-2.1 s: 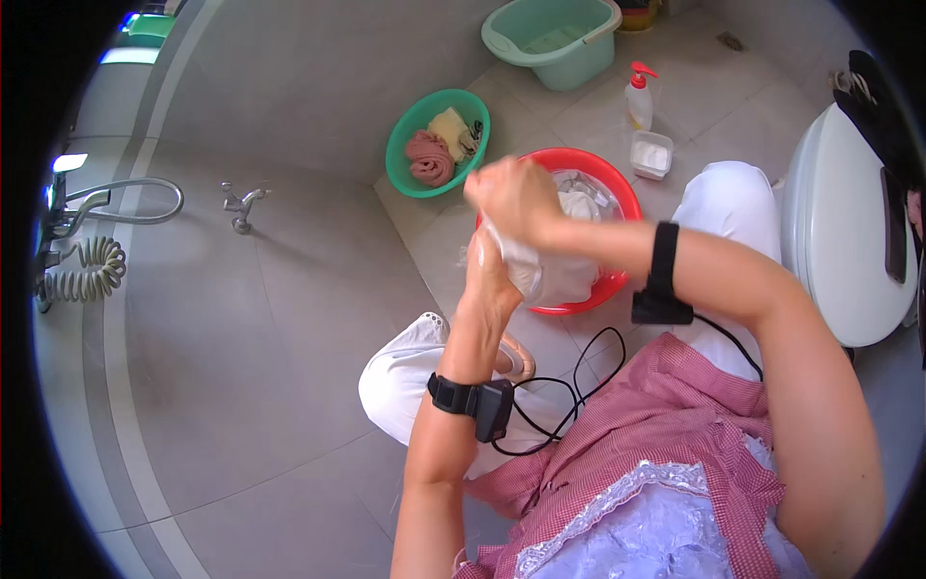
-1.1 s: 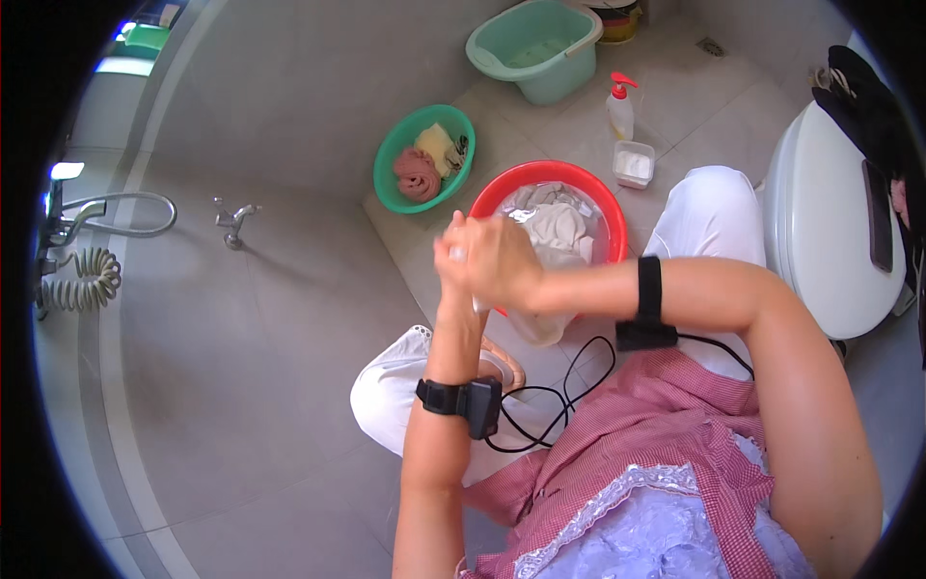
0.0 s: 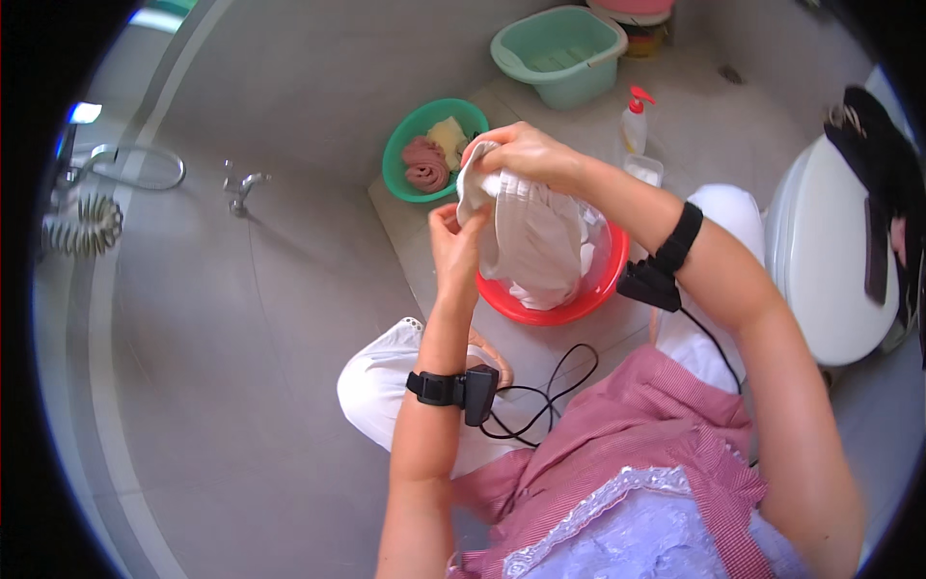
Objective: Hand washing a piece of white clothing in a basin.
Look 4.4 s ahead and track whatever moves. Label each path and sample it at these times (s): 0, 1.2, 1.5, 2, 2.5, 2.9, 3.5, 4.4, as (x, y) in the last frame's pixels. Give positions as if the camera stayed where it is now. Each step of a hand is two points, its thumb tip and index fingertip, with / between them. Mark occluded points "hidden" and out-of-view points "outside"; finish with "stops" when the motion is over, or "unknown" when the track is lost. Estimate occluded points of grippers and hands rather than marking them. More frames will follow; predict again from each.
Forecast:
white garment with elastic waistband: (532, 232) (488, 205) (506, 223) (517, 235) (509, 225) (540, 257) (528, 306) (546, 272)
left hand: (476, 207)/(454, 204) (421, 165)/(430, 146) (437, 165)/(450, 150) (521, 201)/(487, 167) (420, 176)/(463, 158) (489, 184)/(510, 190) (483, 202)/(507, 196) (478, 200)/(506, 205)
right hand: (484, 177)/(468, 175) (483, 104)/(478, 127) (486, 120)/(481, 151) (519, 113)/(514, 130) (470, 158)/(478, 160) (491, 163)/(505, 184) (453, 215)/(466, 225) (496, 172)/(502, 198)

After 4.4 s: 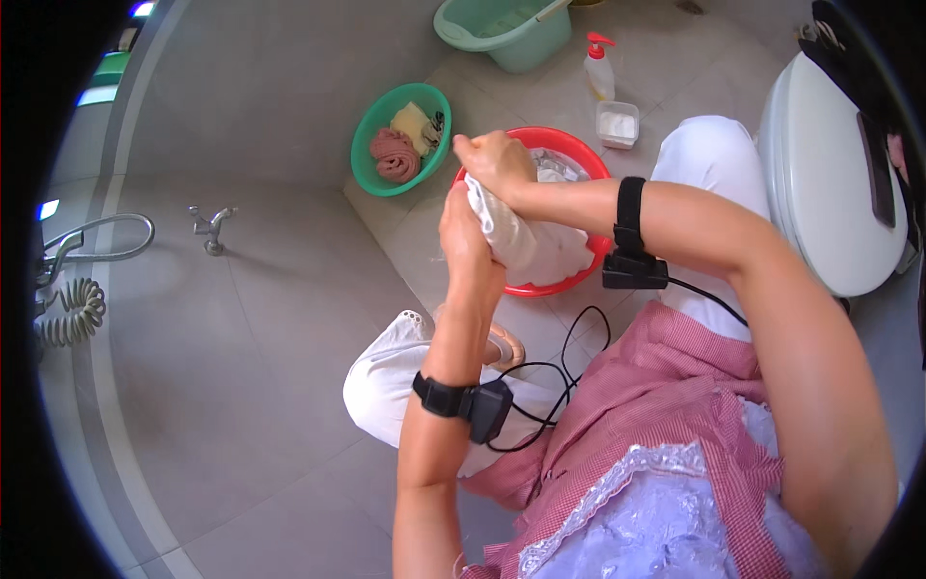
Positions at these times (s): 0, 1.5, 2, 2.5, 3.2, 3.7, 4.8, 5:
white garment with elastic waistband: (527, 243) (508, 254) (524, 250) (510, 247) (504, 282) (511, 244) (493, 218) (496, 239)
left hand: (438, 186)/(469, 183) (419, 216)/(444, 202) (419, 198)/(443, 184) (428, 189)/(451, 172) (414, 219)/(437, 209) (423, 196)/(444, 181) (382, 187)/(415, 173) (373, 202)/(401, 188)
right hand: (449, 153)/(463, 178) (408, 224)/(434, 234) (416, 218)/(436, 217) (425, 166)/(447, 186) (409, 255)/(436, 257) (418, 180)/(439, 197) (417, 119)/(414, 150) (416, 238)/(417, 203)

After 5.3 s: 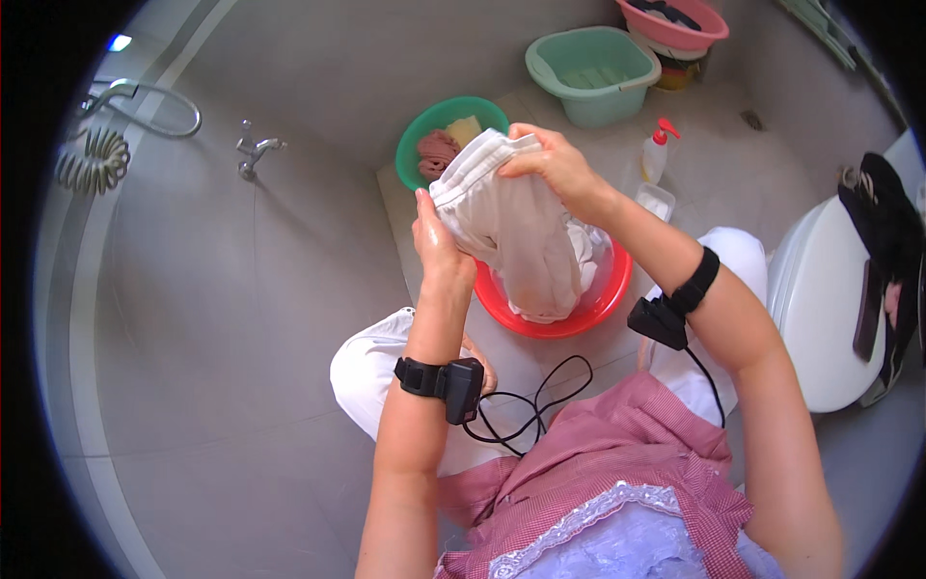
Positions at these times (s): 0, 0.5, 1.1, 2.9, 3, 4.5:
white garment with elastic waistband: (518, 227) (522, 206) (539, 203) (549, 257) (544, 257) (549, 269)
left hand: (420, 189)/(456, 179) (448, 157)/(486, 141) (548, 250)/(526, 223) (499, 187)/(524, 200) (499, 188)/(527, 199) (514, 209)/(530, 208)
right hand: (503, 171)/(507, 160) (549, 116)/(550, 93) (563, 115)/(533, 86) (507, 188)/(514, 200) (513, 185)/(519, 200) (517, 180)/(521, 191)

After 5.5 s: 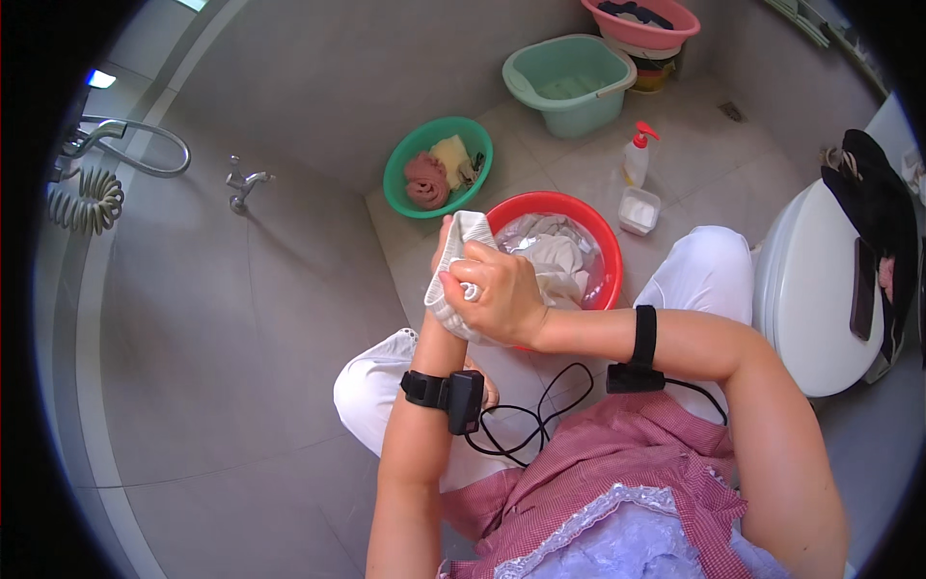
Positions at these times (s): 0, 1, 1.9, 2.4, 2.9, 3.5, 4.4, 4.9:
white garment with elastic waistband: (506, 297) (516, 273) (532, 293) (537, 289) (530, 290) (539, 302) (539, 297) (534, 296)
left hand: (447, 225)/(471, 230) (419, 220)/(451, 220) (479, 218)/(499, 213) (483, 217)/(500, 212) (451, 215)/(473, 225) (475, 232)/(498, 216) (468, 206)/(489, 217) (479, 225)/(496, 220)
right hand: (449, 269)/(462, 272) (441, 264)/(453, 255) (457, 215)/(470, 223) (481, 192)/(493, 207) (473, 238)/(479, 253) (466, 221)/(474, 229) (476, 210)/(484, 222) (466, 217)/(473, 224)

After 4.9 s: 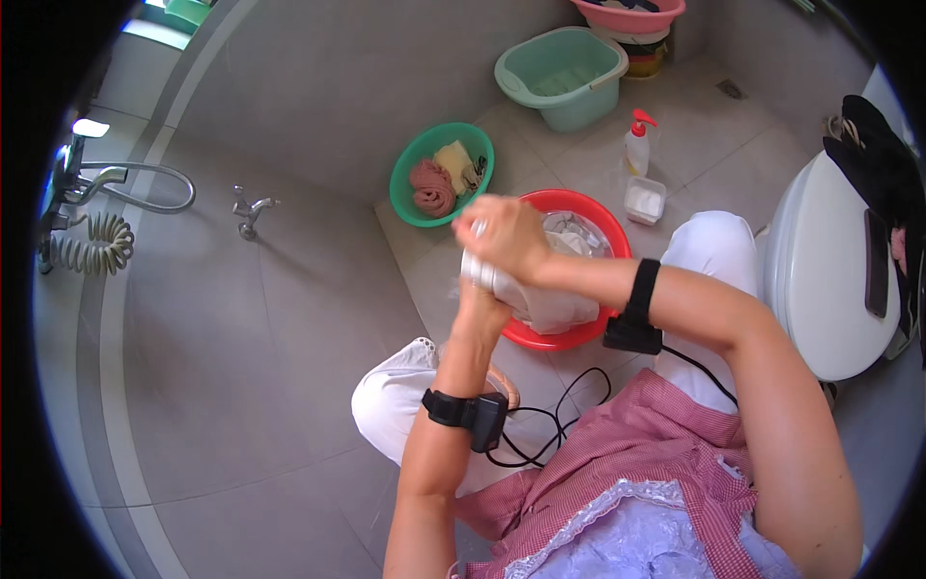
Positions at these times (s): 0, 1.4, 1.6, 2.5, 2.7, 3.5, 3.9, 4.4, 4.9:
white garment with elastic waistband: (538, 298) (528, 314) (534, 296) (541, 287) (542, 308) (523, 300) (520, 257) (512, 265) (494, 270)
left hand: (478, 231)/(495, 224) (458, 261)/(471, 256) (463, 229)/(487, 221) (449, 233)/(466, 242) (463, 229)/(486, 243) (460, 231)/(468, 214) (432, 224)/(446, 211) (496, 227)/(487, 206) (468, 227)/(458, 204)
right hand: (463, 225)/(471, 231) (449, 251)/(459, 264) (480, 202)/(484, 219) (449, 274)/(464, 281) (469, 245)/(483, 258) (445, 224)/(468, 233) (495, 198)/(488, 177) (493, 193)/(491, 162) (491, 257)/(461, 206)

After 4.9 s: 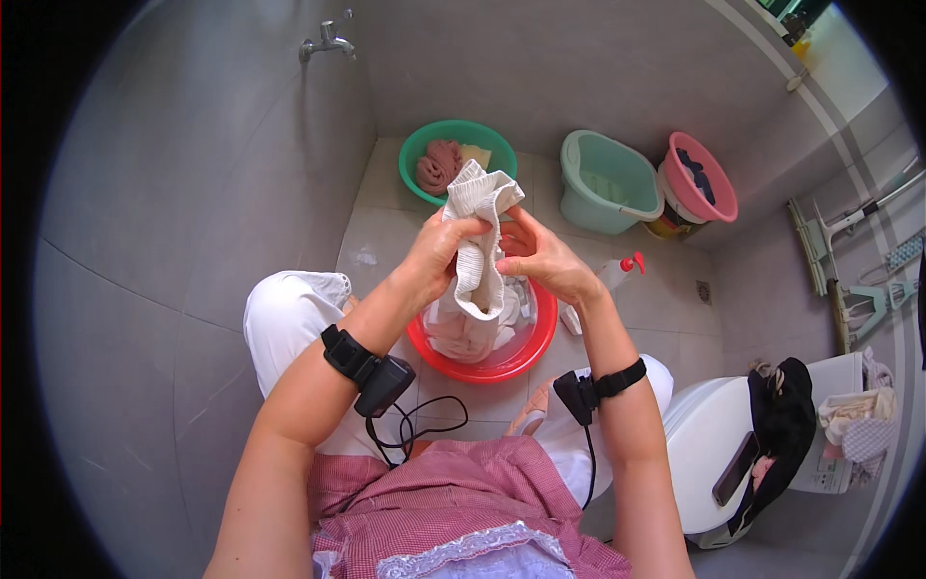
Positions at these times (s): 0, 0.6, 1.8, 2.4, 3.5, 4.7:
white garment with elastic waistband: (475, 275) (494, 260) (504, 242) (499, 300) (497, 308) (478, 308)
left hand: (487, 227)/(489, 203) (481, 219)/(474, 195) (459, 154)/(501, 160) (497, 222)/(513, 237) (494, 224)/(508, 246) (483, 222)/(494, 241)
right hand: (495, 266)/(493, 207) (540, 201)/(535, 189) (579, 179)/(588, 171) (515, 214)/(507, 231) (529, 222)/(516, 241) (512, 222)/(496, 247)

